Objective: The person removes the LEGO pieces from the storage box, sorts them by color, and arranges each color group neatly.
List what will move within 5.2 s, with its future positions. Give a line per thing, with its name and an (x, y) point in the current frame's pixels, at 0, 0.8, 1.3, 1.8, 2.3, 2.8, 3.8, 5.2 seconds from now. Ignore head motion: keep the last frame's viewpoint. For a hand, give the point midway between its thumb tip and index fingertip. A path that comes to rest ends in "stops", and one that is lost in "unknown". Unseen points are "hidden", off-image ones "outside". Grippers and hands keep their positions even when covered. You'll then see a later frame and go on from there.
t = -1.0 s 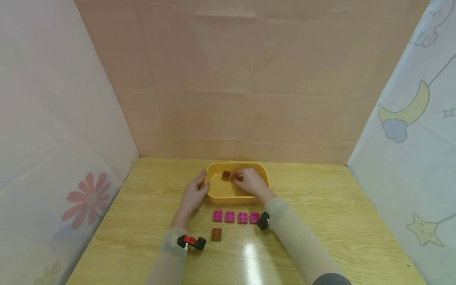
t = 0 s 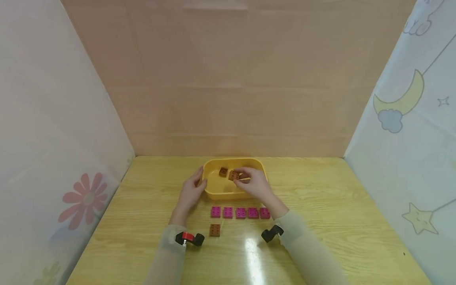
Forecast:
brown square LEGO brick: (234, 176) (240, 193) (235, 209) (230, 219) (229, 225) (228, 229) stops
right hand: (237, 177) (243, 197) (239, 214) (233, 223) (231, 229) (232, 234) (231, 233) (234, 175)

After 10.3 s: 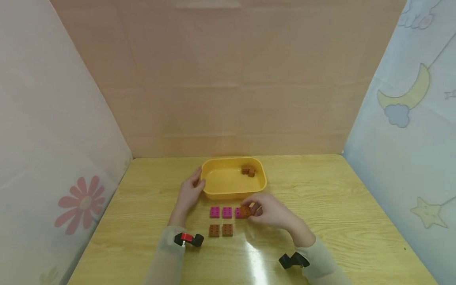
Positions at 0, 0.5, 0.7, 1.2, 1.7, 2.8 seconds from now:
brown square LEGO brick: (244, 211) (244, 224) (243, 228) stops
right hand: (248, 215) (249, 230) (247, 234) (246, 235) (245, 235) (248, 224)

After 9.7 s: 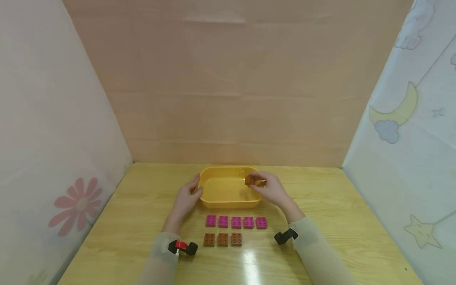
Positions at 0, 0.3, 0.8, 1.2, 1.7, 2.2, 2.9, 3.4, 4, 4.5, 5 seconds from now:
brown square LEGO brick: (249, 180) (256, 188) (258, 191) (256, 195) (253, 212) (252, 227) (251, 235) (251, 238) stops
right hand: (253, 182) (260, 190) (263, 193) (260, 197) (257, 216) (256, 232) (255, 240) (254, 243) (253, 243) (255, 239) (259, 226)

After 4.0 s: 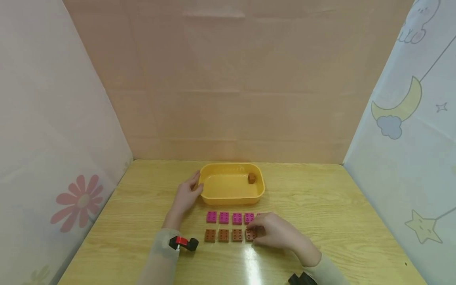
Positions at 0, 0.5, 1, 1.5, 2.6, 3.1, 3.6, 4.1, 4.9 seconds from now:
brown square LEGO brick: (252, 178) (252, 178) (252, 178) (252, 178) (252, 178) (250, 179) (250, 180) (246, 177) (262, 180)
right hand: (254, 240) (255, 236) (259, 222) (258, 193) (251, 176) (257, 181) (254, 182) (252, 176) (267, 179)

